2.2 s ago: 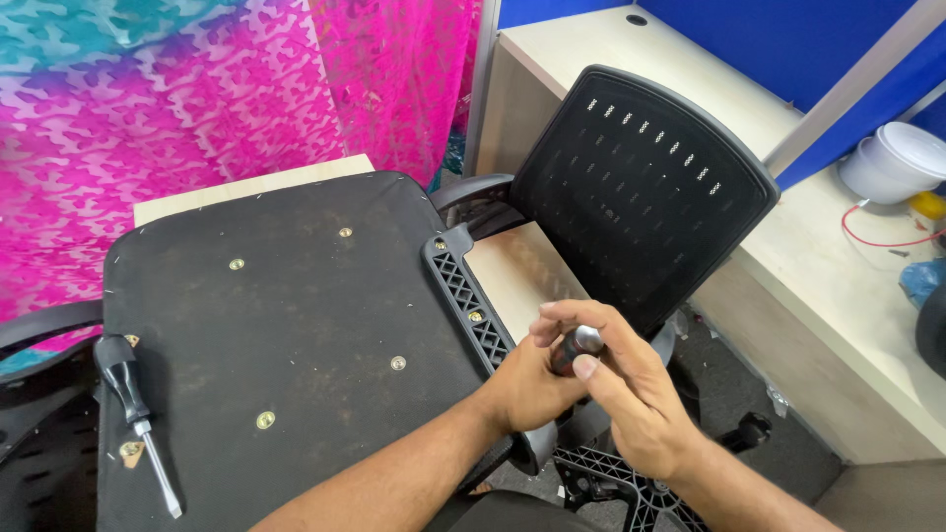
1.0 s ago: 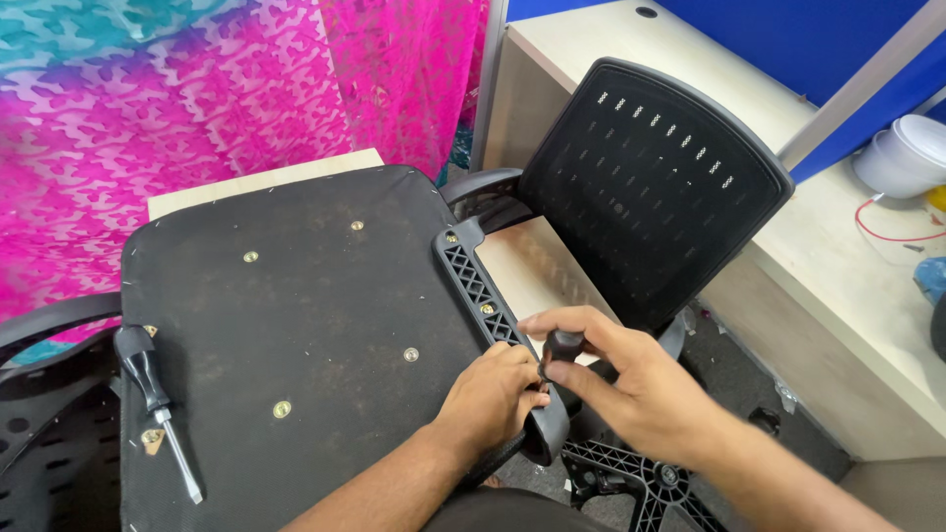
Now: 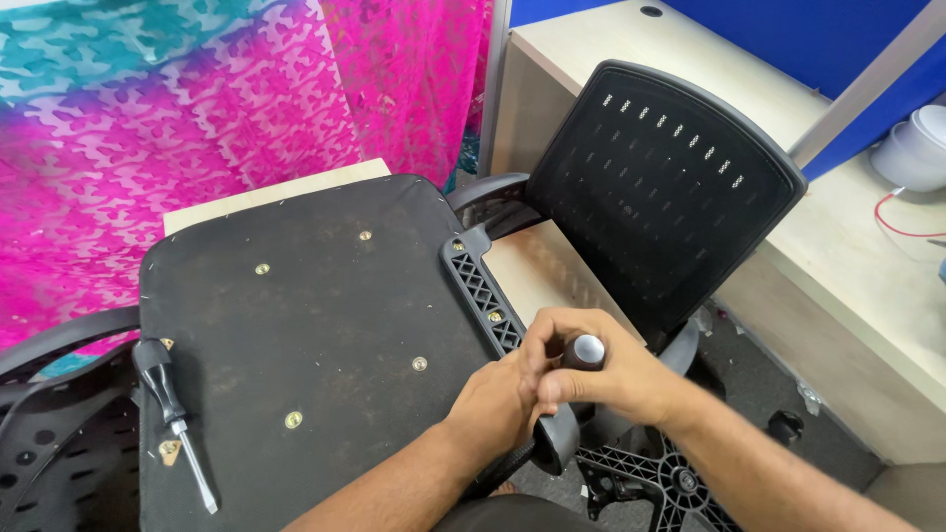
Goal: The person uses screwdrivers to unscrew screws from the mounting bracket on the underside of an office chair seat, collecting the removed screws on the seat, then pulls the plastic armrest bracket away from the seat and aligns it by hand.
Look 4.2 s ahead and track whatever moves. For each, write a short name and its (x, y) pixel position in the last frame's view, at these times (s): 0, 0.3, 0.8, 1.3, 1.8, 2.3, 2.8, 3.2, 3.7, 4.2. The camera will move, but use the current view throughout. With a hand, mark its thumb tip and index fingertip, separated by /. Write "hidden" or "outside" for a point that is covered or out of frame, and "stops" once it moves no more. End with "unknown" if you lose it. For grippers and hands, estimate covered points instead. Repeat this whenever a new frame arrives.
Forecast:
red and black screwdriver: (581, 355) (592, 336) (580, 338) (578, 338) (584, 346) (566, 342) (582, 337) (561, 364) (611, 349) (634, 379)
black office chair seat: (322, 356) (322, 356) (322, 356) (322, 356) (322, 356) (322, 356) (322, 356) (322, 356) (345, 343) (344, 379)
left hand: (557, 396)/(559, 373) (559, 409)/(551, 404) (553, 410)/(550, 398) (553, 415)/(550, 398) (559, 413)/(546, 409) (555, 405)/(550, 392) (552, 407)/(551, 393) (563, 411)/(555, 393) (564, 422)/(558, 407) (539, 432)/(529, 391)
right hand: (532, 380)/(550, 377) (537, 308)/(559, 353) (526, 316)/(541, 352) (519, 315)/(536, 356) (542, 306)/(554, 354) (526, 370)/(543, 387) (553, 305)/(558, 349) (521, 375)/(548, 402) (587, 300)/(581, 351) (639, 292)/(644, 342)

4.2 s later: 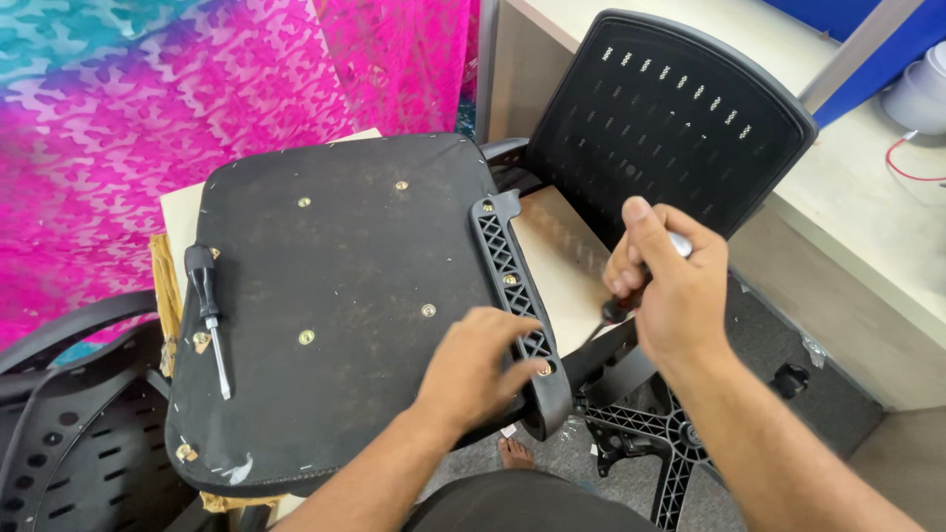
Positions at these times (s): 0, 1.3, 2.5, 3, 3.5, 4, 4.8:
red and black screwdriver: (627, 296) (591, 304) (347, 304) (364, 293) (380, 291) (423, 301) (423, 301)
black-handled screwdriver: (208, 310) (208, 310) (214, 349) (340, 307) (365, 305) (342, 322) (342, 322)
black office chair seat: (352, 303) (366, 302) (340, 314) (340, 314) (340, 314) (340, 314) (312, 333)
brass screw: (186, 452) (186, 452) (186, 452) (165, 497) outside hidden hidden
left hand: (538, 359)/(529, 323) (198, 456)/(211, 465) (257, 334)/(221, 320) (319, 333)/(306, 298) (204, 531)/(198, 504) (220, 525)/outside (174, 511)/(160, 475)
right hand: (631, 211)/(636, 261) (523, 270)/(518, 268) (342, 312)/(344, 262) (352, 306)/(368, 259) (347, 298)/(371, 245) (250, 377)/(243, 343) outside

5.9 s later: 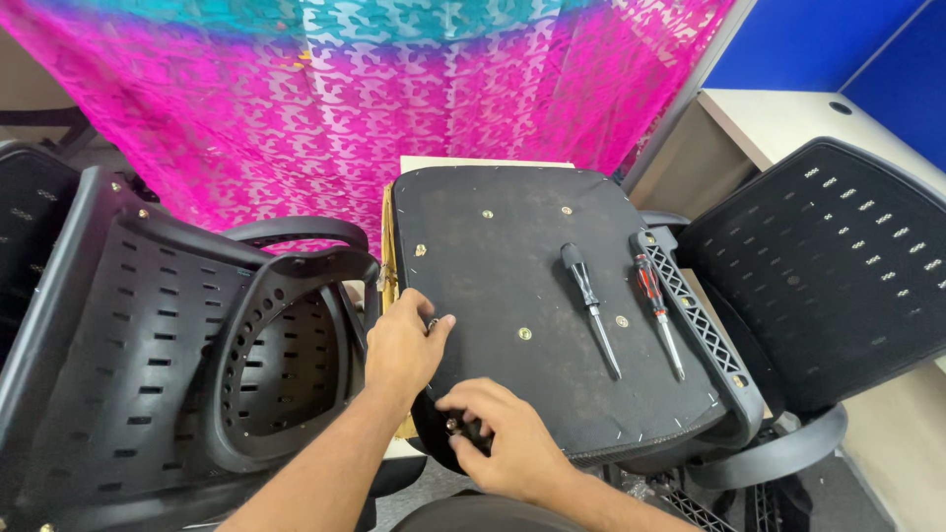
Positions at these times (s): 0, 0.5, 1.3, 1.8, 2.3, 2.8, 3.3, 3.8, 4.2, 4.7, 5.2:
left hand: (445, 320)/(429, 313) (446, 323)/(439, 312) (449, 323)/(437, 322) (448, 323)/(432, 309) (452, 324)/(440, 320) (449, 320)/(428, 309) (451, 318)/(445, 305) (452, 324)/(429, 321) (452, 320)/(437, 316) (451, 324)/(446, 306) (452, 323)/(444, 314)

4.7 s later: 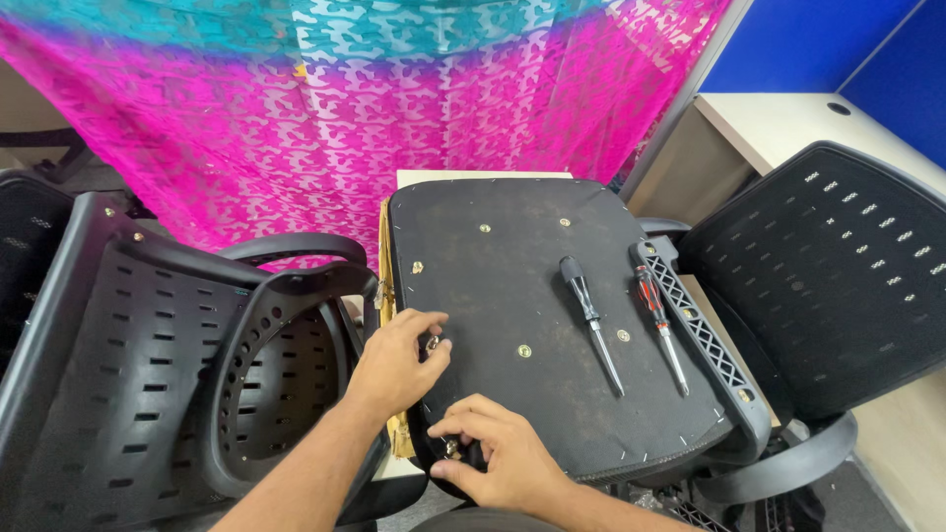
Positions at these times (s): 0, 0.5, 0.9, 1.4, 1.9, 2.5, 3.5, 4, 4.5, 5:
brass screw: (451, 448) (451, 452) (449, 451) (447, 459) (450, 454) (448, 456) (450, 456) (443, 453) (495, 373) (519, 349)
left hand: (446, 345)/(441, 326) (447, 344)/(439, 335) (445, 345)/(436, 336) (447, 344)/(424, 342) (446, 348)/(431, 324) (450, 344)/(431, 338) (452, 348)/(434, 326) (445, 349)/(434, 325) (446, 343)/(437, 334) (446, 345)/(427, 338)
right hand: (446, 473)/(440, 443) (446, 458)/(439, 446) (442, 462)/(440, 446) (445, 464)/(423, 456) (458, 463)/(437, 450) (443, 461)/(441, 447) (453, 458)/(436, 449) (452, 455)/(441, 445) (487, 376)/(486, 378) (522, 360)/(515, 329)

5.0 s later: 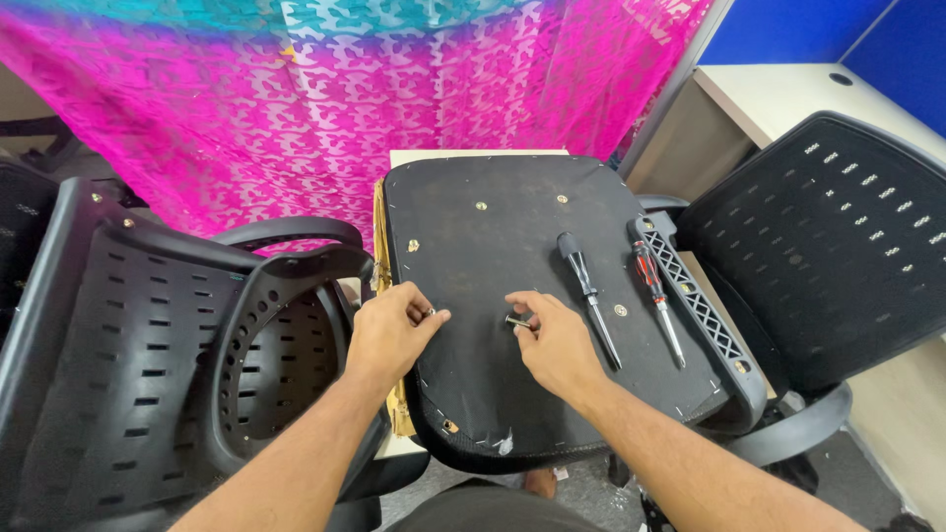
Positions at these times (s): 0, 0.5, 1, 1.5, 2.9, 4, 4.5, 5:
brass screw: (430, 312) (426, 307) (460, 301) (504, 321) stops
left hand: (442, 318)/(424, 312) (443, 313)/(431, 293) (471, 294)/(458, 289) (491, 298)/(486, 294) (420, 237)/(403, 243) (425, 231)/(406, 234) (424, 227)/(398, 224) (428, 230)/(424, 222)

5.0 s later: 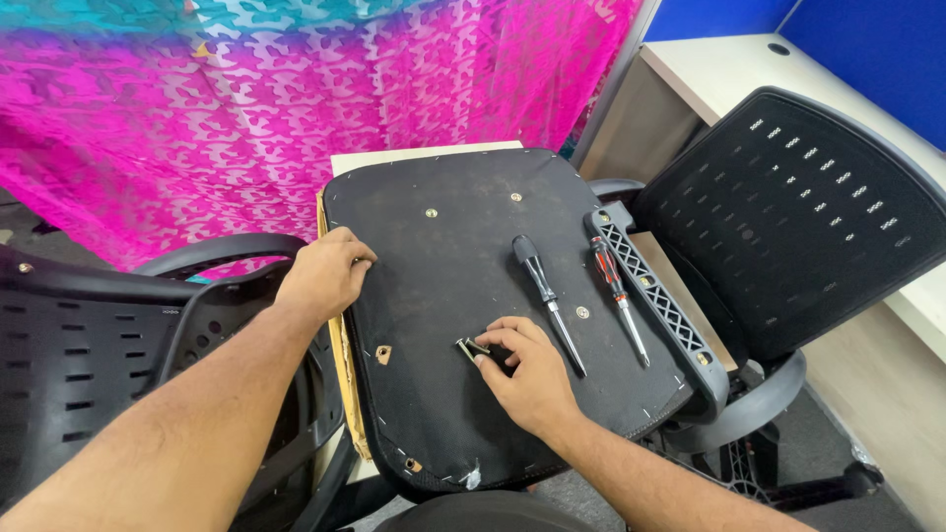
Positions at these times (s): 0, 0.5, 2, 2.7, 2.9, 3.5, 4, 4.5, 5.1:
left hand: (375, 259)/(371, 249) (363, 265)/(348, 268) (374, 254)/(345, 265) (376, 259)/(347, 263) (375, 259)/(363, 248) (368, 258)/(347, 265) (372, 256)/(343, 268) (370, 257)/(339, 268) (376, 259)/(358, 246)

